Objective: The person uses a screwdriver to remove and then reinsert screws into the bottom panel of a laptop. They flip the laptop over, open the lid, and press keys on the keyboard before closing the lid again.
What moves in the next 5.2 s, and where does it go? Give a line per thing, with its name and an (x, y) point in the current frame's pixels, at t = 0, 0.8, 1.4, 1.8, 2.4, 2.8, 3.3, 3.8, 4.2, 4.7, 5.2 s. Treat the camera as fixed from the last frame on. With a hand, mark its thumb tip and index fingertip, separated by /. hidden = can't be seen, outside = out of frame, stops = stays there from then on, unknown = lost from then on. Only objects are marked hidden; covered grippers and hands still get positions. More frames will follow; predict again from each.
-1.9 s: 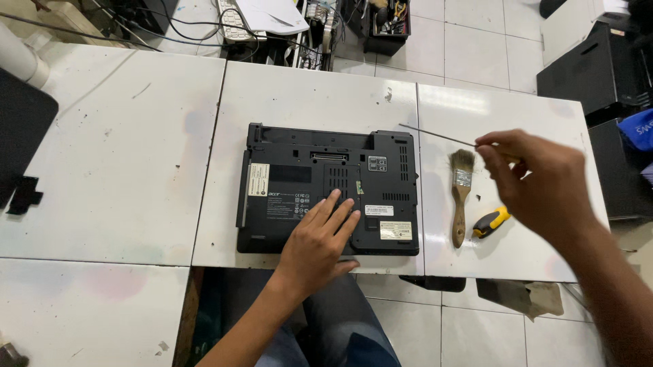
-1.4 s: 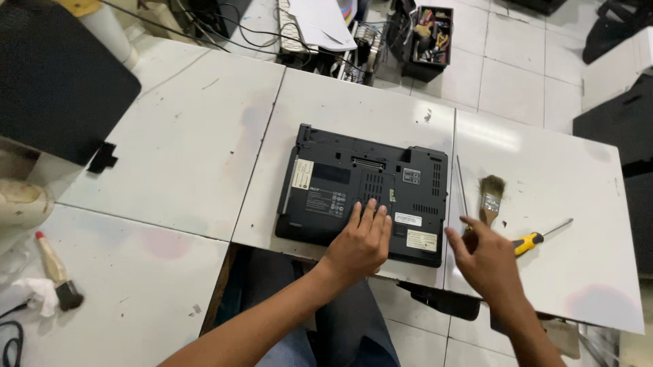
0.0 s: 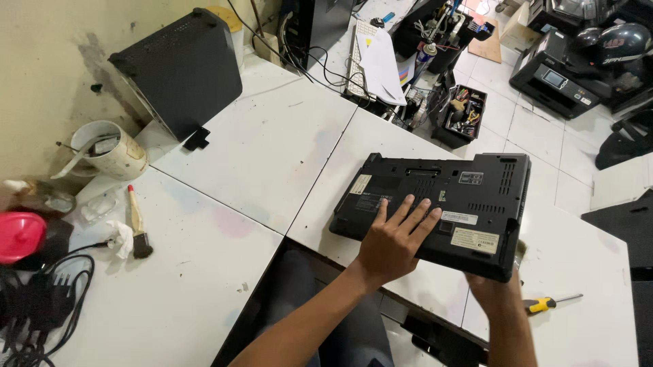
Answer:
black Acer laptop: (437, 209) (400, 215) (405, 219) (408, 216) (410, 219) (414, 218) (411, 219) (411, 219) (412, 217) (411, 218) (414, 210)
left hand: (416, 235)/(438, 211) (396, 224)/(380, 232) (402, 224)/(388, 232) (391, 262)/(379, 248) (382, 273)/(397, 219) (367, 256)/(388, 220) (397, 290)/(404, 283) (392, 292)/(405, 282) (399, 291)/(413, 280) (400, 286)/(407, 266) (423, 252)/(407, 252)
right hand: (458, 258)/(468, 239) (464, 230)/(476, 236) (461, 226)/(474, 231) (465, 222)/(485, 223) (459, 228)/(477, 219) (424, 287)/(427, 227) (421, 284)/(425, 229) (417, 281)/(417, 237) (424, 274)/(416, 236) (452, 263)/(438, 236) (474, 192)/(469, 181)

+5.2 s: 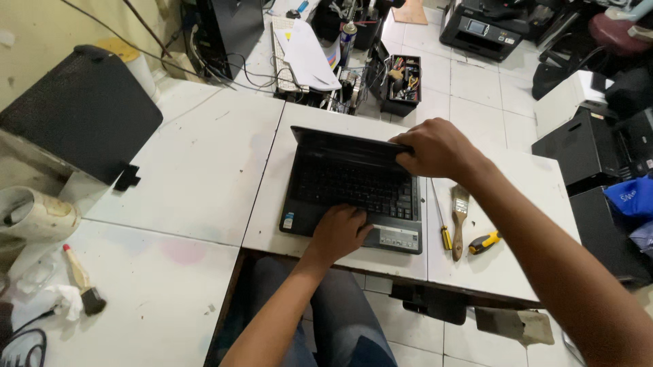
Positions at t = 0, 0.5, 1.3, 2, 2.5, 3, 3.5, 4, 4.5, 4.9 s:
black Acer laptop: (353, 187) (364, 163) stops
left hand: (372, 223)/(359, 227) (383, 226)/(375, 200) (383, 230)/(382, 193) (350, 200)/(344, 177) (346, 204)/(343, 185) (348, 202)/(351, 190) (347, 199)/(351, 184) (345, 202)/(355, 185) (341, 199)/(352, 185) (342, 197)/(350, 185)
right hand: (397, 155)/(392, 146) (393, 96)/(408, 91) unknown

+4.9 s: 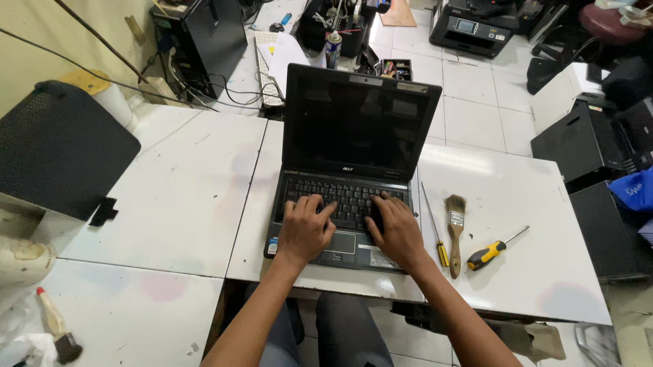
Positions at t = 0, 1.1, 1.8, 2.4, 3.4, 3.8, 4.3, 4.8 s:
black Acer laptop: (347, 176) (347, 176) (347, 176) (347, 176) (347, 176) (347, 176) (348, 178) (351, 211)
left hand: (327, 220)/(335, 207) (335, 214)/(338, 194) (353, 233)/(335, 204) (320, 214)/(312, 192) (324, 197)/(299, 164) (322, 169)/(319, 136) (343, 96)/(357, 79) (342, 177)/(340, 169)

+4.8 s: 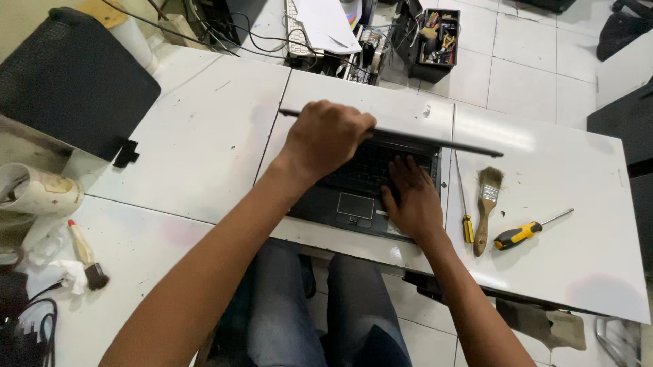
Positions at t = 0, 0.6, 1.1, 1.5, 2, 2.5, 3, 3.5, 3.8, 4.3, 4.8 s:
black Acer laptop: (373, 169) (367, 173) (366, 176) stops
left hand: (367, 132)/(365, 122) (365, 188)/(355, 168) (360, 230)/(355, 182) (352, 192)/(351, 177) (331, 163)/(310, 137) (323, 164)/(299, 142) (325, 160)/(303, 138) (329, 158)/(297, 132) (340, 170)/(350, 143) (358, 233)/(364, 166) (347, 234)/(383, 200)
right hand: (383, 187)/(390, 164) (382, 190)/(396, 185) (457, 244)/(464, 222) (418, 198)/(438, 168) (403, 192)/(431, 164) (408, 186)/(431, 163) (408, 188)/(432, 165) (409, 188)/(433, 166) (395, 185)/(412, 163) (370, 144)/(385, 127) (368, 142)/(384, 124)

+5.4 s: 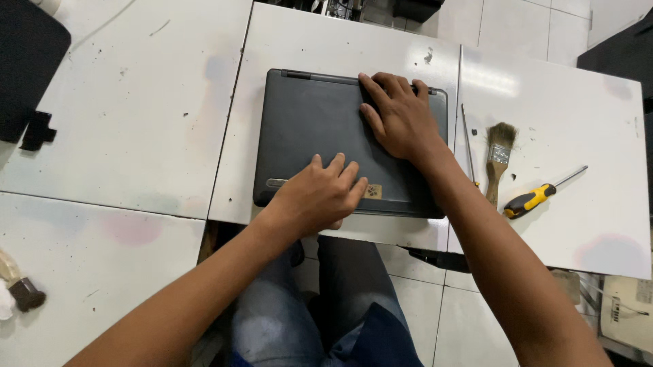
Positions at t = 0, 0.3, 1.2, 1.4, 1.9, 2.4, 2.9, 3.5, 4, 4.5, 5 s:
left hand: (334, 209)/(361, 182) (340, 202)/(355, 141) (341, 119)/(344, 88) (315, 162)/(332, 111) (269, 189)/(318, 132) (271, 180)/(321, 133) (285, 174)/(319, 134) (329, 198)/(347, 132) (316, 214)/(356, 145) (320, 214)/(357, 144) (350, 217)/(354, 144)
right hand: (362, 105)/(362, 77) (370, 104)/(372, 81) (372, 138)/(377, 113) (373, 138)/(377, 113) (374, 140)/(378, 113) (372, 139)/(377, 113) (373, 137)/(378, 112) (381, 136)/(381, 122) (374, 138)/(376, 123) stops

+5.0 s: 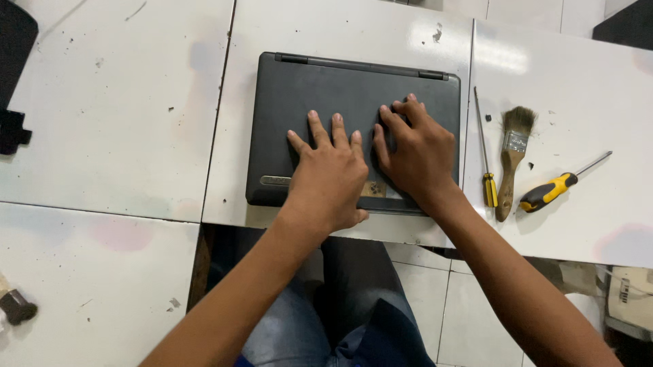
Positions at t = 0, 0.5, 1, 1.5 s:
left hand: (353, 215)/(356, 136) (363, 146)/(346, 120) (347, 123)/(339, 103) (344, 104)/(335, 79)
right hand: (377, 125)/(380, 110) (382, 124)/(383, 110) (380, 122)/(386, 107) (379, 109)/(388, 89)

